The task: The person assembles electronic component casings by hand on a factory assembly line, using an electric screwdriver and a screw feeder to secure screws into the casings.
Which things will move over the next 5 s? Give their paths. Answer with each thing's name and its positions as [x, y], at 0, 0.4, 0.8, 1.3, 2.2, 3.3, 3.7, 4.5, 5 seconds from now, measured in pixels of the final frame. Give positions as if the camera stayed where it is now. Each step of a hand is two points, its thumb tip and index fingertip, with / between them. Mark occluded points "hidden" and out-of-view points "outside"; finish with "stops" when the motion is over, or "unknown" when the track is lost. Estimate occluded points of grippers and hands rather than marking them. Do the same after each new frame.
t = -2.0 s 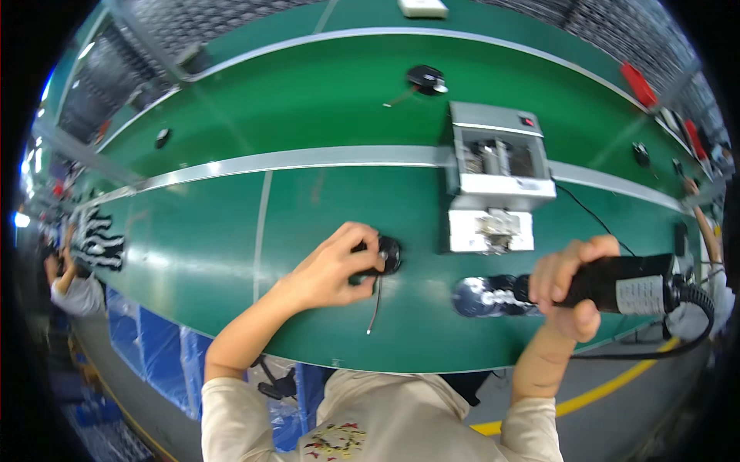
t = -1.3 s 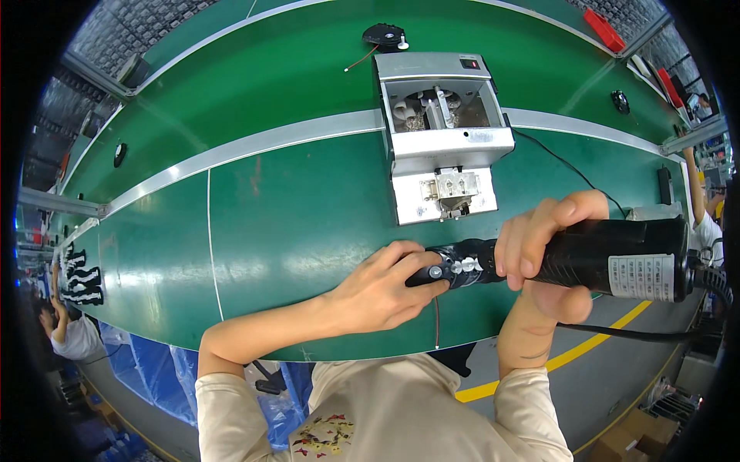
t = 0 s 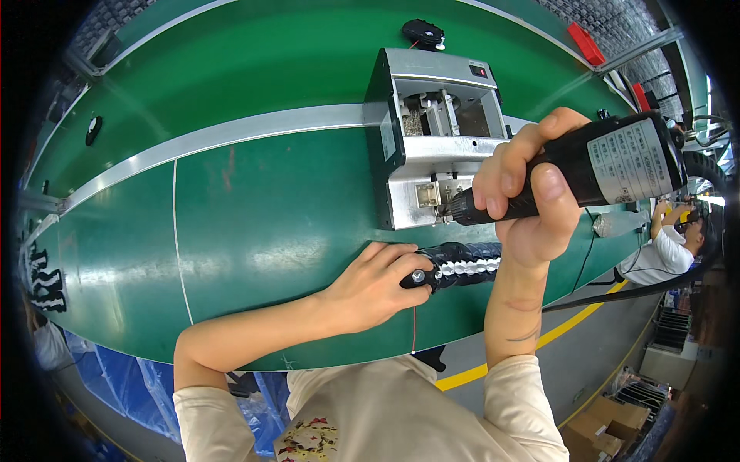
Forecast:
black electric screwdriver: [572, 171] [559, 274] [534, 272] [530, 290] [560, 270] [522, 341] [597, 257] [583, 264] [574, 262]
black casing with red wire: [416, 275] [421, 276] [423, 277] [424, 276] [423, 274] [424, 278] [408, 273] [295, 52] [295, 52]
black casing with red wire: [94, 131] [94, 131] [94, 131] [94, 131] [94, 131] [94, 131] [94, 131] [163, 82] [196, 63]
left hand: [405, 298]/[418, 295] [408, 300]/[424, 293] [411, 301]/[424, 295] [411, 300]/[425, 292] [408, 298]/[423, 292] [411, 307]/[424, 298] [399, 303]/[421, 287] [169, 94]/[154, 85] [205, 79]/[180, 73]
right hand: [550, 176]/[542, 107] [548, 307]/[569, 226] [515, 292]/[534, 225] [470, 301]/[507, 256] [536, 282]/[581, 216] [459, 337]/[503, 314] [644, 303]/[628, 165] [627, 300]/[578, 209] [617, 291]/[551, 224]

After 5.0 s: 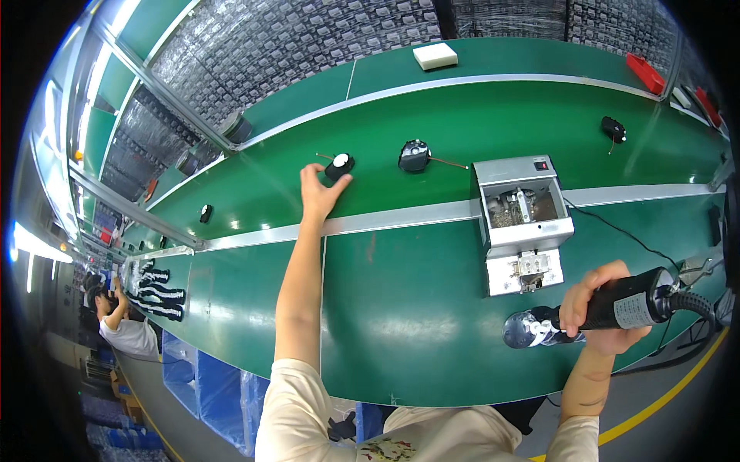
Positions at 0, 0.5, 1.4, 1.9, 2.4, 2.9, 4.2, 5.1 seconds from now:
black electric screwdriver: [613, 305] [635, 295] [640, 303] [639, 307] [626, 270] [591, 228] [554, 322] [597, 274]
black casing with red wire: [339, 167] [340, 175] [507, 331] [523, 326] [516, 328] [495, 328] [491, 325] [487, 327]
left hand: [342, 175]/[319, 167] [321, 177]/[319, 172] [497, 354]/[502, 349] [509, 354]/[525, 344] [514, 352]/[516, 347] [496, 356]/[501, 351] [492, 356]/[502, 352] unknown
right hand: [650, 324]/[596, 278] [667, 325]/[607, 264] [681, 338]/[620, 268] [675, 346]/[622, 266] [674, 320]/[624, 201] [625, 244]/[563, 186] [562, 380]/[536, 299] [651, 315]/[597, 221]

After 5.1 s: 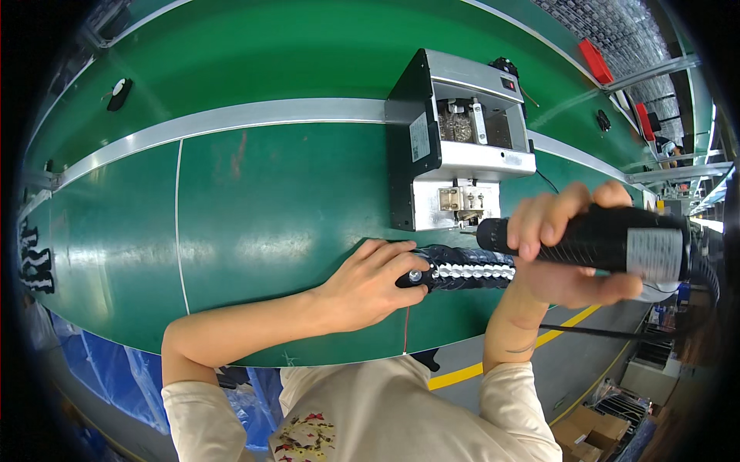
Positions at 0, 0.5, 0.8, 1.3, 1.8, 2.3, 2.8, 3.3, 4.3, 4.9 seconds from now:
black electric screwdriver: [587, 239] [584, 235] [551, 303] [526, 333] [589, 324] [601, 310] [597, 295] [581, 299] [649, 200] [663, 252]
black casing with red wire: [413, 274] [411, 274] [414, 274] [415, 274] [417, 273] [422, 292] [385, 162] [382, 156] [416, 27] [416, 27]
black casing with red wire: [119, 94] [119, 94] [119, 94] [119, 94] [119, 94] [119, 94] [119, 94] [119, 94] [119, 94] [290, 75]
right hand: [641, 302]/[603, 179] [638, 288]/[591, 176] [590, 374]/[555, 269] [533, 398]/[519, 301] [613, 386]/[634, 275] [603, 322]/[626, 280] [582, 299]/[607, 266] [554, 298]/[588, 270] [695, 223]/[702, 191] [699, 279]/[714, 239]

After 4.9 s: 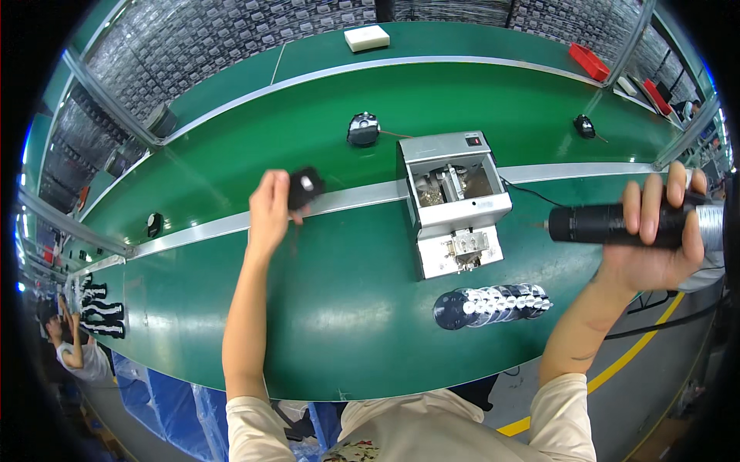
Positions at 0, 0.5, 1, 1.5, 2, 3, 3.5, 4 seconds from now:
black electric screwdriver: [639, 225] [587, 249] [570, 246] [567, 251] [574, 265] [538, 261] [516, 284] [522, 274]
black casing with red wire: [303, 187] [345, 280] [429, 311] [444, 309] [446, 308] stops
left hand: [285, 174]/[295, 183] [337, 299]/[333, 284] [427, 336]/[440, 325] [437, 335]/[456, 323] [446, 331]/[454, 324] [445, 333]/[455, 327] stops
right hand: [694, 230]/[694, 176] [575, 242]/[594, 199] [554, 248]/[571, 197] [551, 267]/[551, 208] [591, 305]/[564, 226] [563, 279]/[538, 213] [502, 314]/[512, 255] [534, 303]/[520, 228]

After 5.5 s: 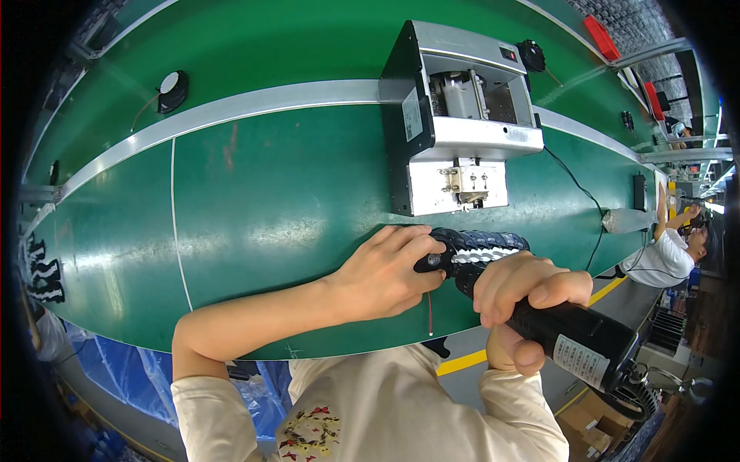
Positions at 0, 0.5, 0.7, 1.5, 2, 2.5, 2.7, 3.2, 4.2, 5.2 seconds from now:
black electric screwdriver: [553, 327] [597, 342] [594, 329] [584, 300] [636, 126] [653, 238] [652, 260] [644, 304] [648, 272] [582, 286]
black casing with red wire: [431, 258] [422, 254] [343, 245] [305, 37] [548, 68] stops
black casing with red wire: [172, 91] [172, 91] [172, 91] [172, 91] [221, 68] [290, 202] [288, 208] [424, 249] [435, 249] [423, 260]
left hand: [419, 288]/[437, 278] [409, 299]/[435, 285] [338, 287]/[357, 256] [308, 49]/[290, 16] [222, 64]/[215, 64] [264, 195]/[246, 192] [281, 246]/[278, 227] [412, 276]/[438, 274] [427, 278]/[444, 273] [418, 287]/[432, 280]
right hand: [502, 368]/[542, 296] [602, 398]/[644, 300] [585, 368]/[621, 275] [583, 335]/[610, 252] [678, 127]/[659, 81] [689, 267]/[701, 198] [679, 290]/[692, 210] [655, 343]/[686, 263] [664, 301]/[688, 213] [579, 316]/[589, 236]

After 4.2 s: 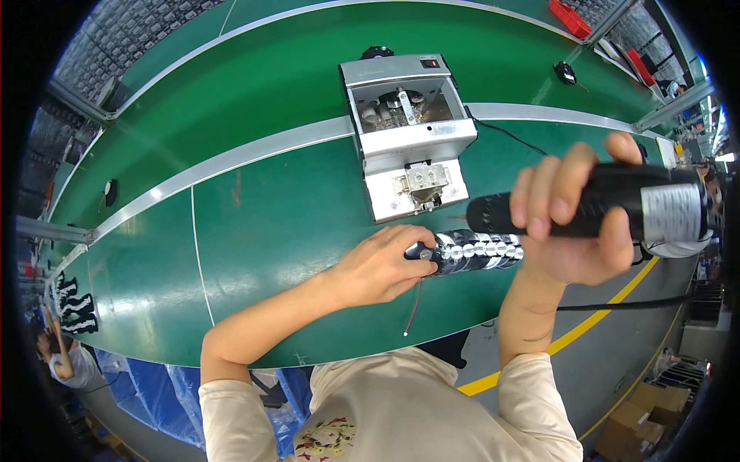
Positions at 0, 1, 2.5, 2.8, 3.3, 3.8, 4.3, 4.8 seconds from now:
black electric screwdriver: [592, 206] [502, 235] [504, 140] [520, 240] [501, 259] [491, 312] [570, 252] [575, 236]
black casing with red wire: [422, 253] [400, 262] [393, 262] [391, 260] [391, 260] [391, 261] [369, 277] [261, 73]
left hand: [417, 280]/[430, 272] [408, 288]/[418, 279] [406, 288]/[418, 280] [407, 290]/[420, 279] [409, 289]/[420, 280] [403, 300]/[418, 284] [391, 295]/[407, 278] [218, 138]/[204, 125]
right hand: [629, 234]/[616, 123] [504, 263]/[502, 187] [494, 136]/[490, 86] [520, 267]/[534, 186] [483, 286]/[500, 220] [444, 334]/[467, 283] [607, 287]/[622, 161] [572, 262]/[579, 165]

